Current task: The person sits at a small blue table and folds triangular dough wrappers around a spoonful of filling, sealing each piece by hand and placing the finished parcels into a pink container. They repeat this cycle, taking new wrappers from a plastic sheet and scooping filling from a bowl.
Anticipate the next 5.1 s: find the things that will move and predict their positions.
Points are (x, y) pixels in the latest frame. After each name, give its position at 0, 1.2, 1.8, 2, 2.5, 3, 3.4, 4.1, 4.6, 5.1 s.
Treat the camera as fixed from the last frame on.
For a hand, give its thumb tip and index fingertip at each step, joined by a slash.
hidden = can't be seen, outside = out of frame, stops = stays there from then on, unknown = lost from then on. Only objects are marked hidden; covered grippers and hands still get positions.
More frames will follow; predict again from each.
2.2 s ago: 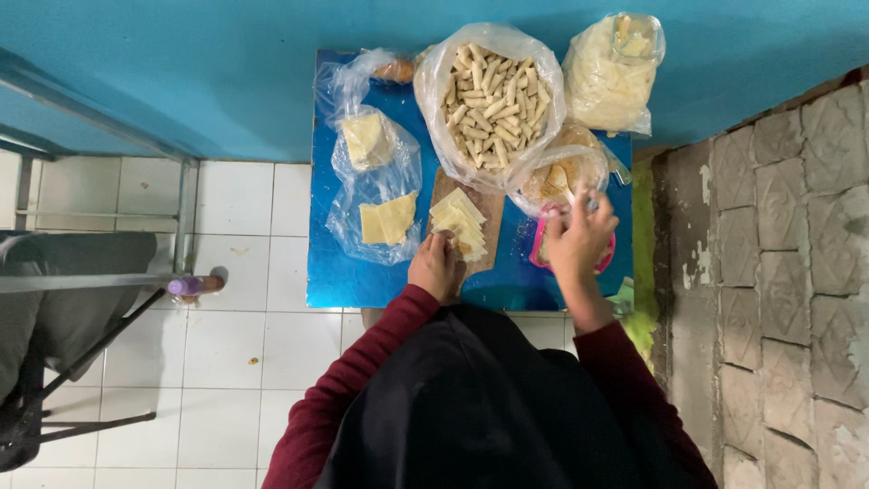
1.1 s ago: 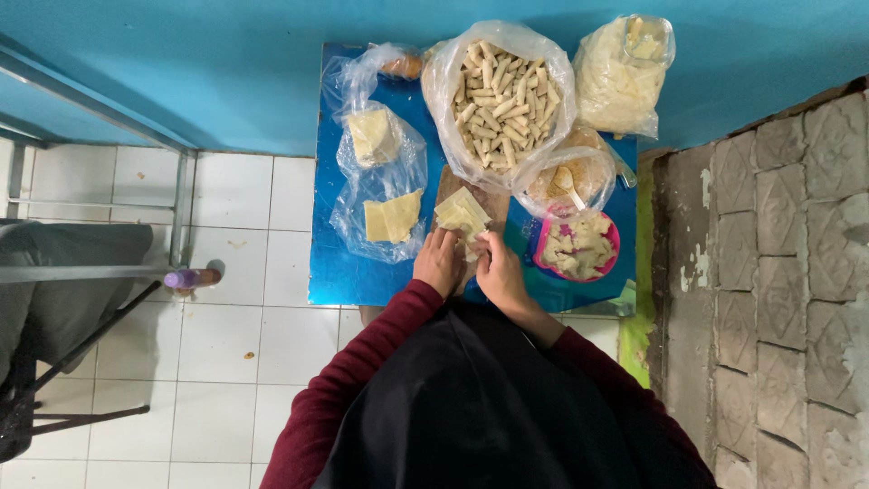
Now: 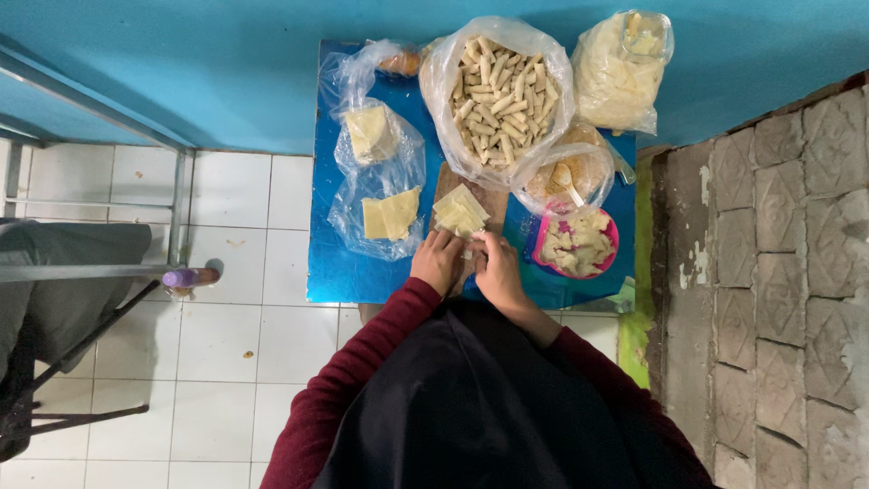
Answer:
small cream plastic spoon: (570, 189) (570, 189) (570, 189) (570, 189) (570, 189) (570, 189) (570, 189) (569, 178) (575, 180) (512, 215)
left hand: (457, 257)/(462, 244) (456, 249)/(458, 236) (454, 242)/(456, 234) (454, 245)/(457, 232) (456, 235)/(455, 227) (447, 239)/(449, 229) (447, 238)/(445, 227) (449, 235)/(444, 228) stops
right hand: (478, 254)/(475, 236) (478, 242)/(472, 233) (475, 232)/(471, 231) (472, 241)/(469, 235) (470, 235)/(470, 230) (472, 232)/(471, 218) (470, 231)/(470, 227) (568, 192)/(575, 186) (595, 176)/(594, 174) (538, 218)/(533, 217)

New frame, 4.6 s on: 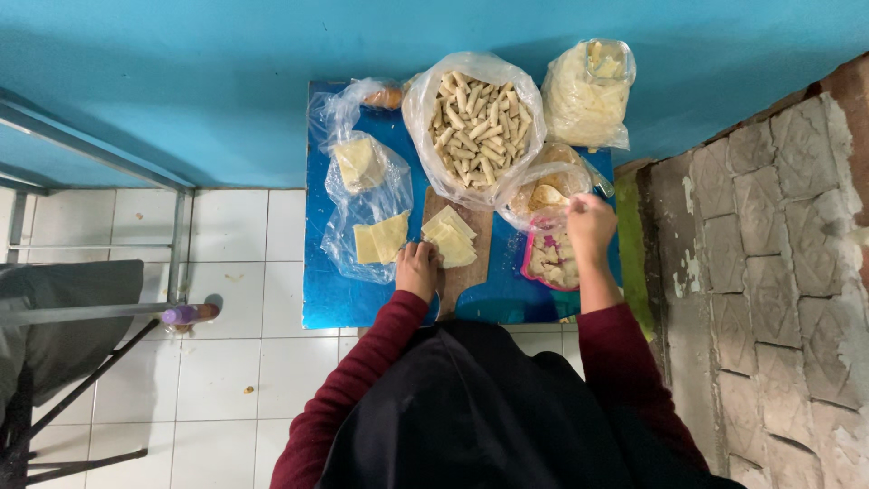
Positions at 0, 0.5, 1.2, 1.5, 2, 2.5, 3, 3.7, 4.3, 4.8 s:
small cream plastic spoon: (555, 197) (498, 233) (512, 227) (551, 210) (554, 208) (471, 247) (505, 238) (540, 207) stops
left hand: (439, 257)/(434, 250) (436, 251)/(437, 249) (433, 254)/(431, 251) (438, 255)/(435, 250) (436, 257)/(433, 248) (435, 257)/(433, 244) (436, 251)/(436, 239) (447, 256)/(447, 237) (450, 267)/(453, 251) (453, 261)/(449, 255)
right hand: (574, 192)/(572, 190) (522, 235)/(518, 234) (535, 242)/(532, 242) (567, 219)/(565, 212) (577, 211)/(573, 207) (491, 253)/(488, 248) (528, 245)/(524, 239) (469, 256)/(476, 255) (467, 256)/(464, 249) (465, 255)/(466, 252)

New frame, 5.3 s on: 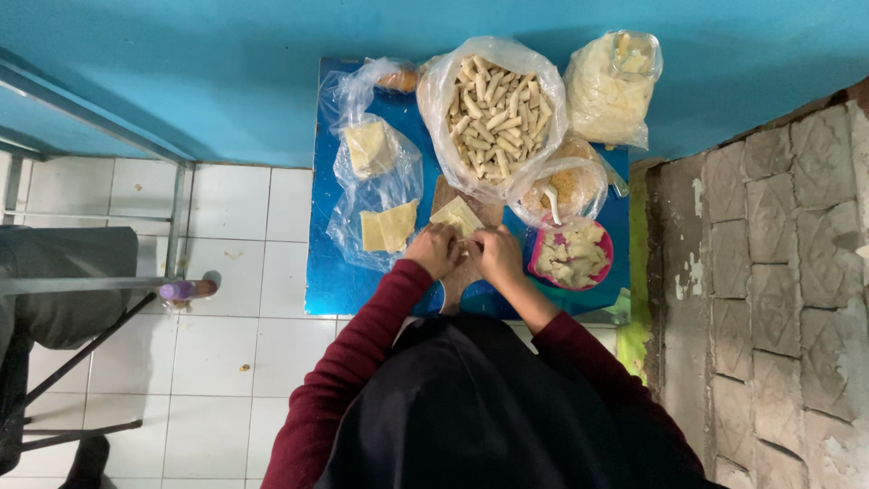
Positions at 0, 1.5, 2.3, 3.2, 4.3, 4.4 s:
thin dough wrapper: (464, 243) (462, 242) (460, 239) (361, 267) (383, 334) (380, 326)
left hand: (459, 242)/(454, 238) (452, 239)/(456, 227) (450, 242)/(452, 219) (368, 94)/(359, 87) (258, 132)/(250, 124) (323, 149)/(317, 140)
right hand: (466, 241)/(471, 241) (467, 231)/(465, 230) (470, 238)/(464, 226) (365, 315)/(357, 292) (408, 410)/(374, 354) (404, 393)/(384, 361)

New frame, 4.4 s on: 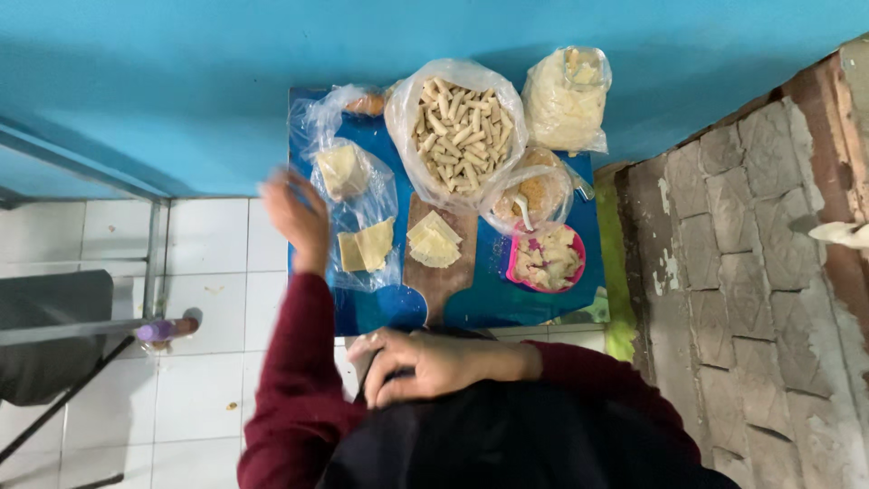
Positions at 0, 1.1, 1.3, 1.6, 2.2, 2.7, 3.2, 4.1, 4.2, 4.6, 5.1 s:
small cream plastic spoon: (523, 211) (537, 197) (535, 202) (538, 201) (537, 213) (453, 245) (519, 233) (514, 206) stops
left hand: (295, 176)/(288, 168) (421, 280)/(425, 270) (415, 278)/(416, 268) (422, 261)/(418, 266) (420, 252)/(414, 247) (418, 254)/(412, 250) (423, 254)/(420, 251) (436, 256)/(435, 246) (434, 259)/(434, 243) (434, 267)/(435, 250) (437, 251)/(431, 247)
right hand: (390, 409)/(367, 378) (548, 186)/(548, 186) (550, 189)/(549, 193) (556, 187)/(550, 189) (564, 206)/(558, 206) (465, 248)/(461, 243) (515, 247)/(512, 242) (449, 253)/(454, 251) (449, 250)/(452, 247) (450, 264)/(447, 257) (445, 251)/(451, 249)

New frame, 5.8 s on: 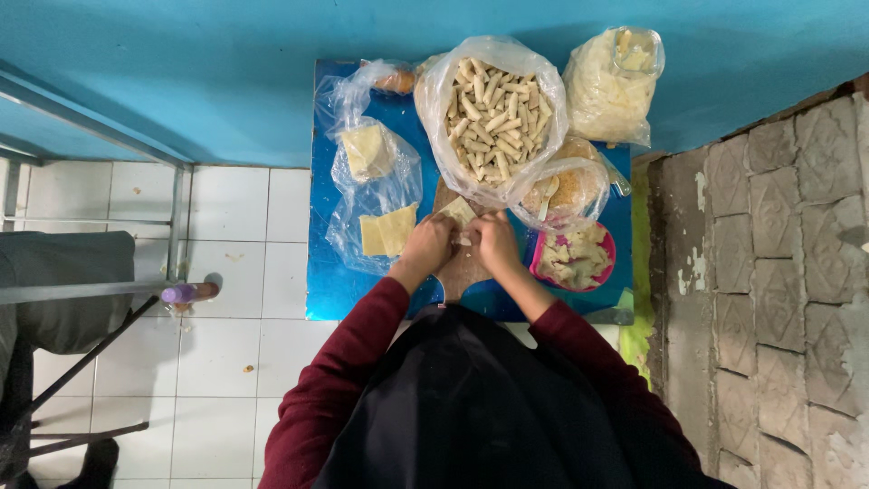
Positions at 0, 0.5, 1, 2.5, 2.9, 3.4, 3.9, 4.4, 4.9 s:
left hand: (456, 240)/(456, 231) (454, 238)/(454, 228) (452, 228)/(452, 223) (444, 231)/(446, 228) (445, 240)/(447, 233) (437, 242)/(439, 235) (435, 246)/(437, 238) (430, 248)/(433, 239) (438, 247)/(437, 236)
right hand: (465, 228)/(463, 228) (464, 235)/(462, 229) (463, 232)/(467, 225) (557, 316)/(533, 329) (602, 396)/(596, 410) (573, 360)/(565, 371) (566, 334)/(562, 345) (567, 341)/(563, 350) (565, 328)/(563, 336)

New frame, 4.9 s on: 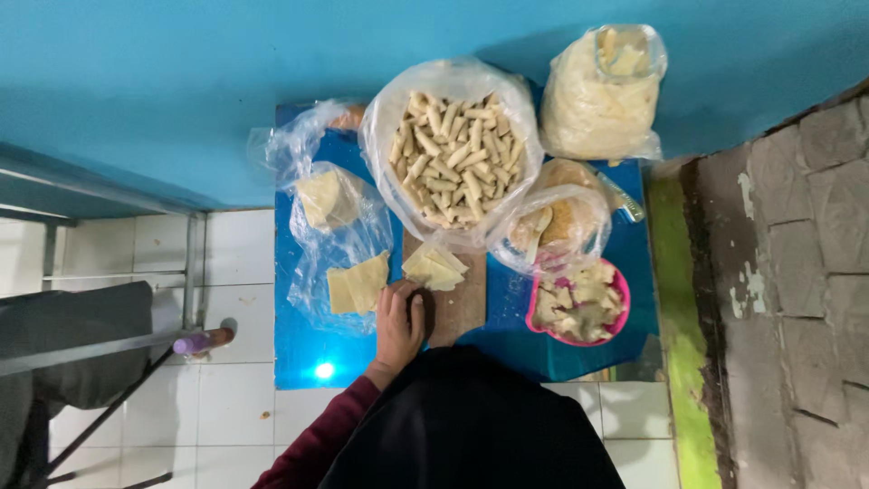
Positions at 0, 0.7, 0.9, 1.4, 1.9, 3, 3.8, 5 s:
small cream plastic spoon: (536, 231) (536, 231) (536, 231) (536, 231) (554, 223) (492, 290) (572, 243) (533, 240)
thin dough wrapper: (434, 266) (434, 266) (434, 266) (434, 266) (434, 266) (434, 266) (452, 294) (449, 304)
left hand: (417, 298)/(415, 285) (460, 340)/(457, 317) (466, 359)/(472, 324) (481, 376)/(471, 331) (433, 306)/(428, 280) (444, 304)/(426, 271) (440, 295)/(432, 287) (444, 311)/(448, 300)
right hand: (587, 373)/(587, 380) (672, 414)/(682, 413) (632, 363)/(647, 345) (580, 243)/(559, 234) (554, 210)/(568, 206) (507, 282)/(507, 280) (574, 251)/(586, 234) (463, 316)/(462, 304)

